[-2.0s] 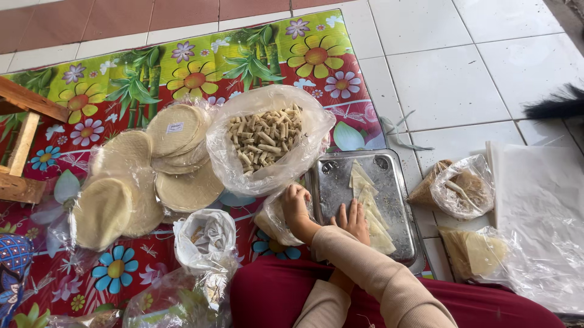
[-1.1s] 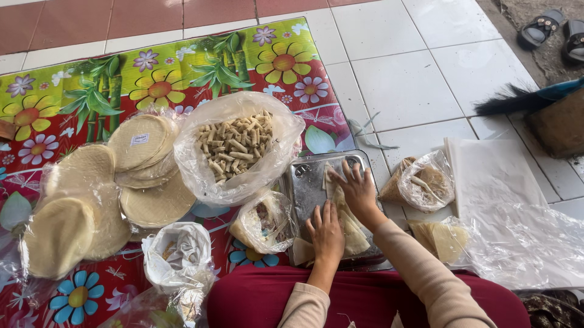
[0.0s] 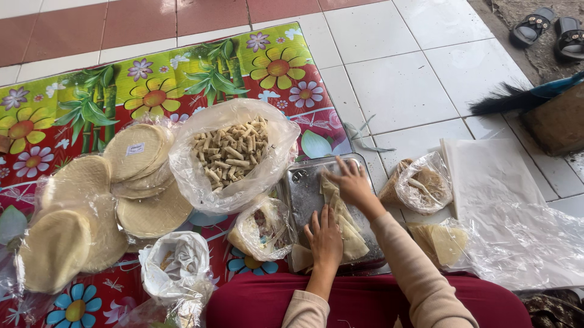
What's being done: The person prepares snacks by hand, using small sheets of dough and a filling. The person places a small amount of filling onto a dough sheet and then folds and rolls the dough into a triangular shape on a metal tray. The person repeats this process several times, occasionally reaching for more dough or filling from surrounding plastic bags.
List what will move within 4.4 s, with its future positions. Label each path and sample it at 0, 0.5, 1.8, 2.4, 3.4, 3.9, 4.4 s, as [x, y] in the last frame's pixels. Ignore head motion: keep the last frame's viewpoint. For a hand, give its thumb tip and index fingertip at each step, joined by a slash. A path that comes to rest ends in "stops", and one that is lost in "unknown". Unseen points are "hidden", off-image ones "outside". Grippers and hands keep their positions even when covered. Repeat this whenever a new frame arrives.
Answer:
left hand: [338, 228]/[329, 208] [335, 229]/[330, 208] [335, 226]/[328, 207] [334, 241]/[323, 221] [342, 239]/[328, 218] unknown
right hand: [346, 180]/[321, 169] [343, 205]/[330, 178] [362, 215]/[344, 197] [357, 242]/[335, 227] [364, 255]/[344, 225] [368, 243]/[348, 223] [363, 240]/[350, 217]

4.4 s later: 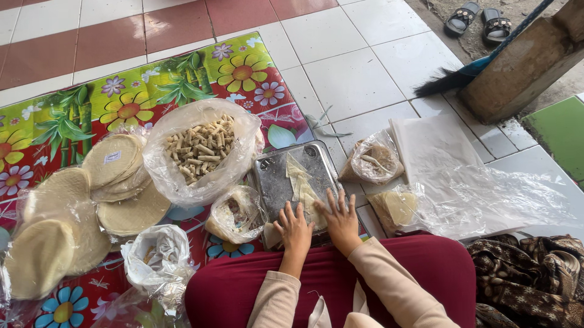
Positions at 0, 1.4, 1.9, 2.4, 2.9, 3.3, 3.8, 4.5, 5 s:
small wooden spoon: [370, 160] [370, 160] [370, 160] [372, 150] [376, 146] [382, 154] [345, 189] [324, 211] [338, 194]
left hand: [314, 224]/[298, 203] [313, 226]/[298, 205] [314, 225]/[296, 206] [311, 229]/[300, 218] [309, 225]/[302, 219] stops
right hand: [329, 218]/[315, 198] [299, 167]/[290, 151] [381, 167]/[379, 155] [370, 161]/[364, 156] [378, 145]/[379, 146] [396, 151]/[391, 151] [363, 186]/[358, 187] [335, 209]/[331, 203] [356, 192]/[351, 192]

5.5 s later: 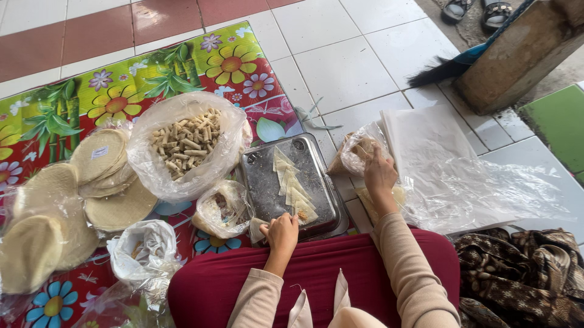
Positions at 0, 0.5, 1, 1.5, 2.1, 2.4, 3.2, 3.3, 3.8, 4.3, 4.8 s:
left hand: [296, 216]/[291, 222] [299, 215]/[293, 222] [299, 215]/[293, 223] [298, 213]/[293, 219] [299, 222]/[300, 217] [302, 218]/[300, 217] [296, 220]/[298, 216] stops
right hand: [370, 156]/[376, 148] [315, 217]/[323, 215] [311, 216]/[316, 214] [307, 224]/[305, 216] [310, 225]/[307, 218] [310, 226]/[307, 218] [304, 223]/[305, 217] [305, 219]/[306, 217] [303, 217]/[305, 214] stops

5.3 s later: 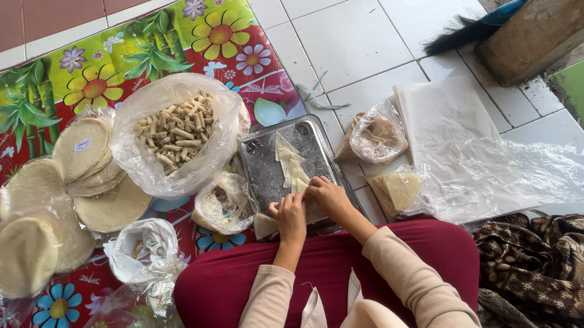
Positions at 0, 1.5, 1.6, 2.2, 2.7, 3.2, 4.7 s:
small wooden spoon: [375, 138] [375, 138] [375, 138] [375, 138] [375, 138] [384, 129] [336, 181]
triangular dough sheet: [305, 192] [301, 188] [302, 187] [254, 169] hidden hidden hidden
triangular dough sheet: [300, 184] [300, 184] [300, 184] [300, 184] [300, 184] [300, 184] [316, 205]
left hand: [302, 200]/[301, 193] [301, 194]/[297, 189] [300, 190]/[296, 187] [252, 179]/[262, 185] [188, 160]/[187, 155] [313, 209]/[304, 204] [306, 200]/[294, 190]
right hand: [309, 197]/[308, 195] [305, 190]/[306, 185] [310, 189]/[307, 183] [334, 181]/[310, 170] [387, 153]/[390, 138] [380, 134]/[382, 131] [355, 181]/[348, 177]

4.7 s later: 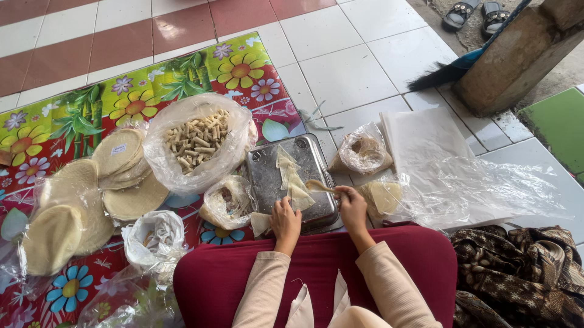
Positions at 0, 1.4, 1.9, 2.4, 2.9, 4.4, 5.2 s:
small wooden spoon: [322, 187] [366, 145] [355, 154] stops
right hand: [342, 194]/[336, 190] [367, 160]/[364, 156] [354, 161]/[357, 161] [312, 207]/[316, 203] [300, 205]/[306, 203] [298, 199]/[303, 199] [298, 200]/[298, 198]

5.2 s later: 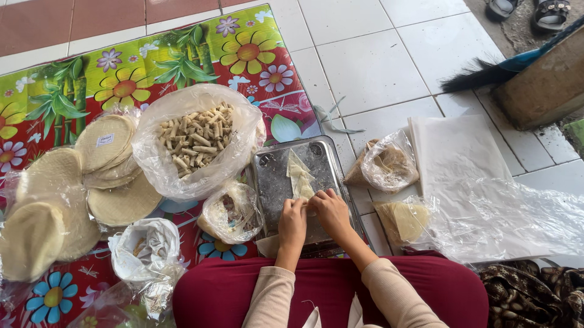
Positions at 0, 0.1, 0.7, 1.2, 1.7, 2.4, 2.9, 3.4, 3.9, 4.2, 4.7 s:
triangular dough sheet: [308, 200] [307, 202] [306, 200] [304, 198] [303, 196] [301, 197] [294, 194] [298, 190] hidden hidden hidden
left hand: [304, 208]/[303, 201] [305, 208]/[303, 203] [304, 204]/[302, 200] [302, 203]/[300, 198] [301, 198]/[298, 194] [303, 198]/[299, 195] [300, 194]/[295, 195] [299, 188]/[299, 192] [236, 170]/[237, 162] [280, 186]/[271, 175] [293, 215]/[282, 197]
right hand: [311, 206]/[311, 203] [312, 205]/[311, 204] [309, 204]/[309, 199] [307, 203]/[309, 199] [321, 207]/[306, 198] [333, 207]/[316, 187] [328, 205]/[313, 192] [323, 203]/[303, 183] [323, 201]/[309, 184] [340, 193]/[332, 179] [393, 177]/[397, 164]

